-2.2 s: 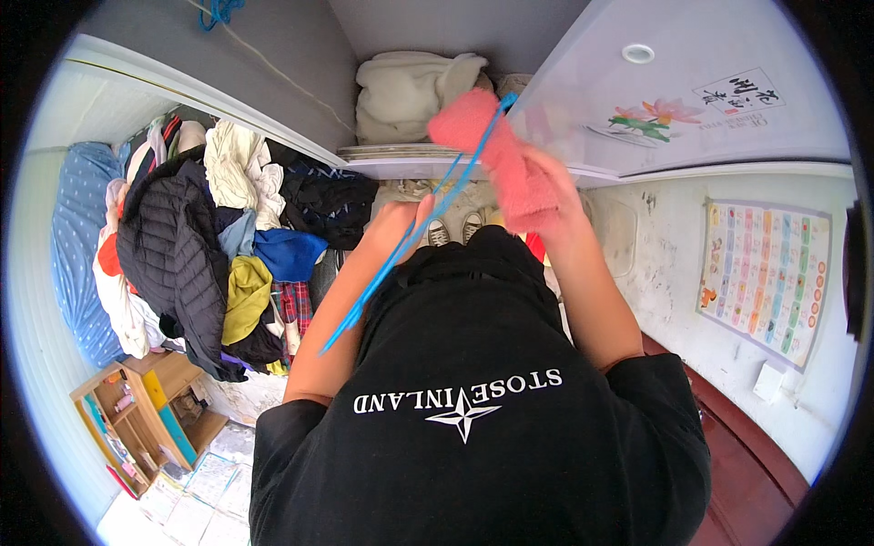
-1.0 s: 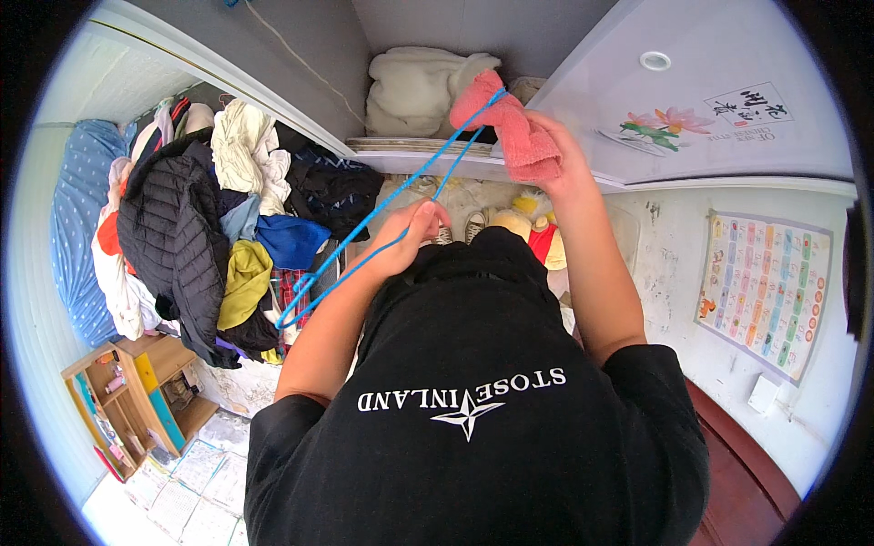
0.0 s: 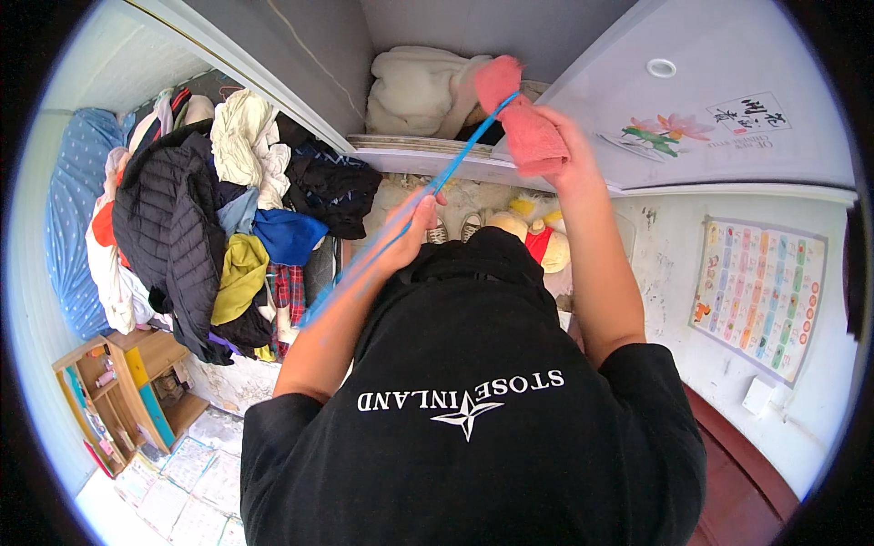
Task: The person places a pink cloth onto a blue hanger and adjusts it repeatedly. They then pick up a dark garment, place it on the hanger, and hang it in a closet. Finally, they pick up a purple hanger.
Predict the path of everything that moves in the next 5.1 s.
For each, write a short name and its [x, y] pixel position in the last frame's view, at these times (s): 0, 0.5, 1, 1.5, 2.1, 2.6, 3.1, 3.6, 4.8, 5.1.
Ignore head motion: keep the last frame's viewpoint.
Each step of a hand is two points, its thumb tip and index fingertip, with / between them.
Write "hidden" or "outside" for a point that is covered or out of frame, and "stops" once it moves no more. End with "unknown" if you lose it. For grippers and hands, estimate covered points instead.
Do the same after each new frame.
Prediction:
blue wire hanger: [423, 199] [426, 160] [411, 196] [403, 185] [428, 168] [396, 185] [385, 173] [441, 150] [452, 106] [415, 108]
pink cloth: [520, 120] [410, 243] [488, 138] [447, 162] [421, 235] [511, 139] [526, 135] [467, 187] [446, 165] [501, 160]
left hand: [432, 199]/[441, 204] [440, 160]/[440, 168] [421, 196]/[428, 203] [430, 186]/[438, 190] [447, 192]/[448, 192] [439, 200]/[452, 212] [420, 209]/[429, 210] [437, 206]/[438, 208] [448, 200]/[445, 215] [423, 208]/[425, 228]
right hand: [527, 111]/[512, 114] [412, 212]/[394, 214] [506, 121]/[484, 126] [464, 137]/[447, 136] [424, 212]/[402, 212] [528, 129]/[515, 130] [544, 116]/[530, 116] [455, 173]/[469, 166] [475, 206]/[458, 173] [523, 187]/[513, 157]

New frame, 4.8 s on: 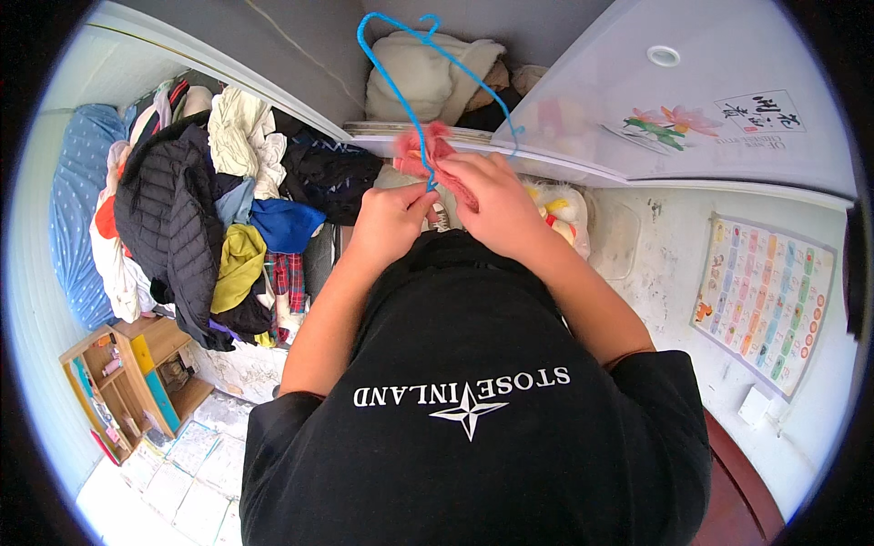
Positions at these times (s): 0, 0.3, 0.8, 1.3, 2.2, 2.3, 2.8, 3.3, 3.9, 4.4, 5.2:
blue wire hanger: [440, 96] [399, 99] [427, 100] [460, 98] [437, 95] [446, 92] [460, 148] [459, 147] [432, 98] [459, 127] [589, 212]
pink cloth: [432, 158] [494, 151] [475, 160] [446, 175] [452, 189] [471, 178] [491, 145] [485, 140] [454, 163] [535, 153] [573, 198]
left hand: [435, 193]/[433, 209] [408, 203]/[410, 223] [416, 195]/[415, 214] [438, 195]/[428, 202] [425, 182]/[416, 191] [422, 181]/[416, 191] [412, 209]/[409, 209] [408, 213]/[407, 211] [413, 187]/[403, 212] [417, 204]/[404, 223] [512, 279]/[508, 231]
right hand: [463, 200]/[444, 166] [516, 179]/[506, 148] [482, 192]/[478, 160] [458, 175]/[459, 156] [460, 193]/[457, 173] [478, 173]/[479, 157] [506, 131]/[500, 118] [496, 126]/[489, 113] [483, 191]/[472, 170] [548, 154]/[547, 139] [588, 194]/[594, 184]

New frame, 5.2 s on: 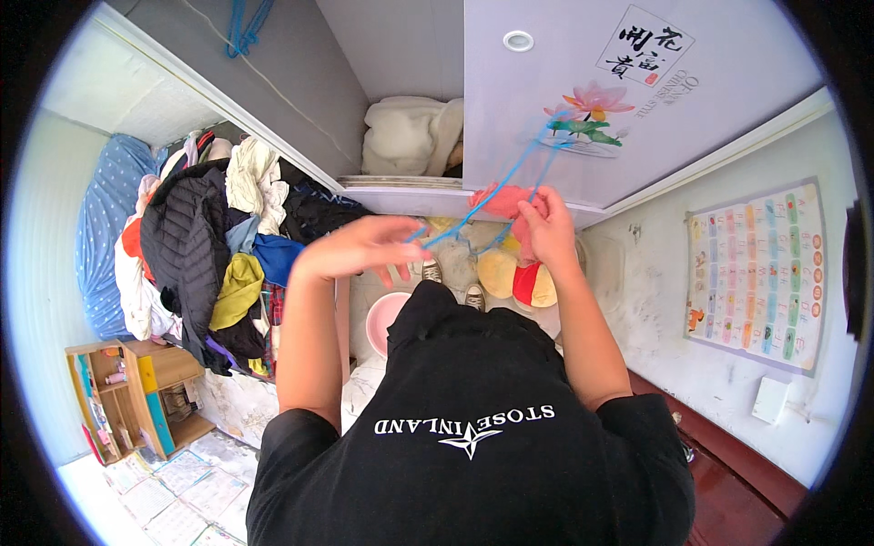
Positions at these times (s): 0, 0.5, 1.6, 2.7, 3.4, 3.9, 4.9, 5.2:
blue wire hanger: [494, 198] [463, 216] [482, 238] [505, 249] [489, 233] [500, 227] [482, 229] [493, 227]
pink cloth: [511, 209] [493, 247] [488, 261] [603, 183] [495, 268] [512, 260] [491, 260] [499, 278]
left hand: [418, 255]/[430, 229] [461, 279]/[489, 275] [470, 290]/[467, 311] [468, 313]/[492, 292] [472, 287]/[469, 307] [471, 297]/[479, 289] [461, 285]/[459, 300] [466, 300]/[475, 295]
right hand: [523, 202]/[530, 192] [512, 232]/[508, 223] [497, 261]/[496, 234] [602, 174]/[604, 154] [499, 262]/[500, 246] [538, 225]/[512, 221] [493, 256]/[493, 236] [508, 245]/[490, 242]

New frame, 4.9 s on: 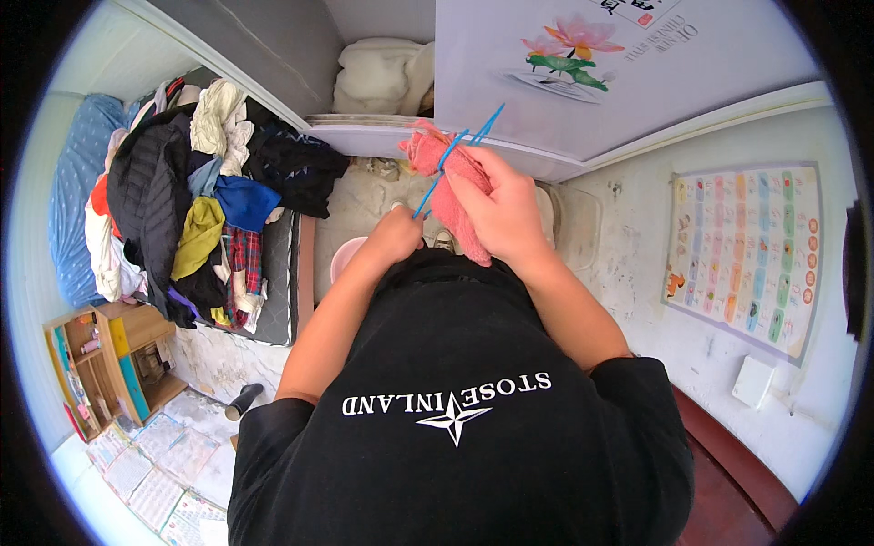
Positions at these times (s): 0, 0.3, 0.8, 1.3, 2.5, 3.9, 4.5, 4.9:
blue wire hanger: [448, 161] [459, 158] [429, 193] [431, 211] [427, 181] [433, 161] [423, 219] [420, 208]
pink cloth: [451, 184] [458, 202] [515, 137] [446, 166] [440, 189] [413, 184] [426, 191] [426, 187]
left hand: [421, 219]/[419, 236] [425, 234]/[436, 230] [409, 240]/[438, 228] [402, 251]/[425, 251] [416, 229]/[427, 234] [422, 228]/[423, 226] [395, 251]/[421, 260] [414, 192]/[407, 182]
right hand: [453, 179]/[455, 159] [469, 165]/[449, 162] [519, 135]/[519, 106] [474, 191]/[451, 151] [447, 166]/[444, 156] [418, 206]/[407, 182] [441, 200]/[429, 171] [429, 185]/[428, 166]

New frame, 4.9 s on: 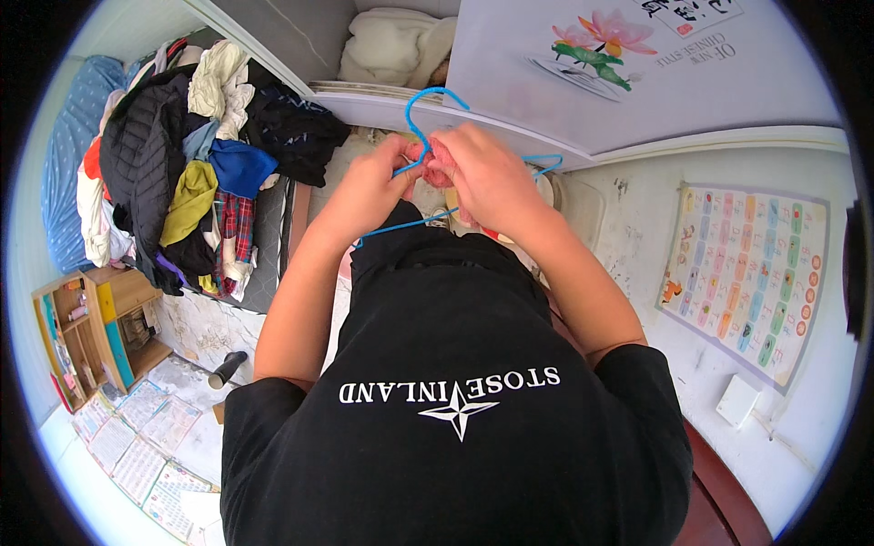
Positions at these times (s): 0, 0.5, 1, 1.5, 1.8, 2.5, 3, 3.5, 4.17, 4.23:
blue wire hanger: [426, 188] [423, 197] [419, 191] [395, 191] [391, 184] [380, 181] [422, 190] [385, 201] [391, 173] [392, 173]
pink cloth: [436, 168] [432, 156] [420, 139] [437, 161] [441, 155] [512, 167] [449, 149] [499, 184] [528, 170] [529, 168]
left hand: [421, 172]/[414, 160] [419, 147]/[410, 150] [401, 134]/[394, 137] [390, 143]/[379, 142] [388, 137]/[378, 135] [344, 134]/[338, 139] [416, 146]/[408, 149] [352, 141]/[349, 144] [322, 133]/[320, 146] [324, 133]/[321, 146]
right hand: [440, 166]/[440, 145] [444, 175]/[433, 138] [457, 176]/[438, 131] [474, 183]/[449, 146] [469, 177]/[458, 139] [539, 196]/[520, 163] [457, 175]/[445, 141] [539, 210]/[505, 176] [550, 181]/[546, 151] [548, 179]/[546, 154]

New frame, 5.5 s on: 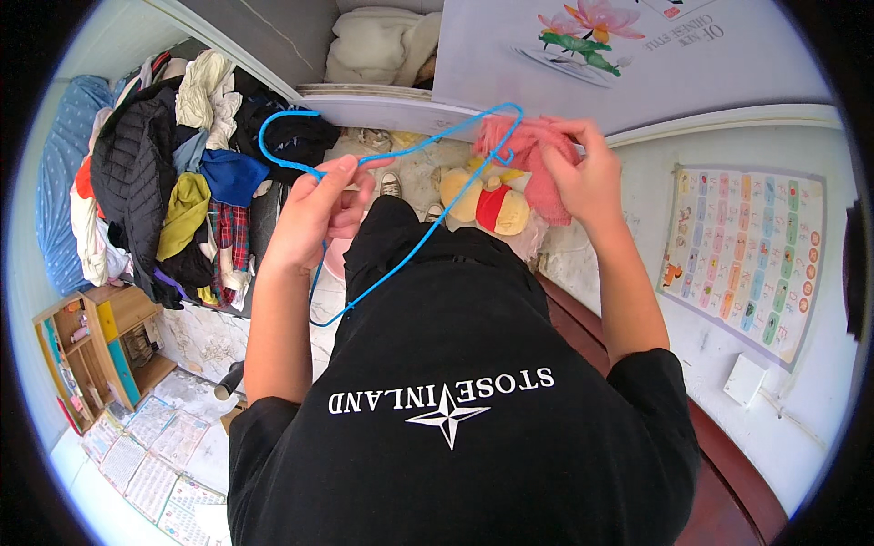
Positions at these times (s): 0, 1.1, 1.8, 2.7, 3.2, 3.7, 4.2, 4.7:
blue wire hanger: [389, 191] [396, 198] [398, 205] [441, 188] [451, 180] [447, 179] [460, 185] [462, 195]
pink cloth: [533, 154] [515, 149] [492, 113] [455, 166] [483, 160] [486, 157] [462, 116] [502, 145]
left hand: [351, 158]/[383, 163] [369, 187]/[394, 183] [401, 193]/[422, 197] [434, 190]/[428, 194] [442, 192]/[438, 184] [438, 191]/[437, 182] [445, 198]/[443, 193] [441, 185]/[434, 184]
right hand: [545, 143]/[554, 131] [509, 144]/[511, 116] [510, 159]/[488, 116] [456, 164]/[471, 144] [504, 130]/[482, 120] [512, 132]/[489, 119] [485, 141]/[481, 109] [466, 188]/[458, 177]

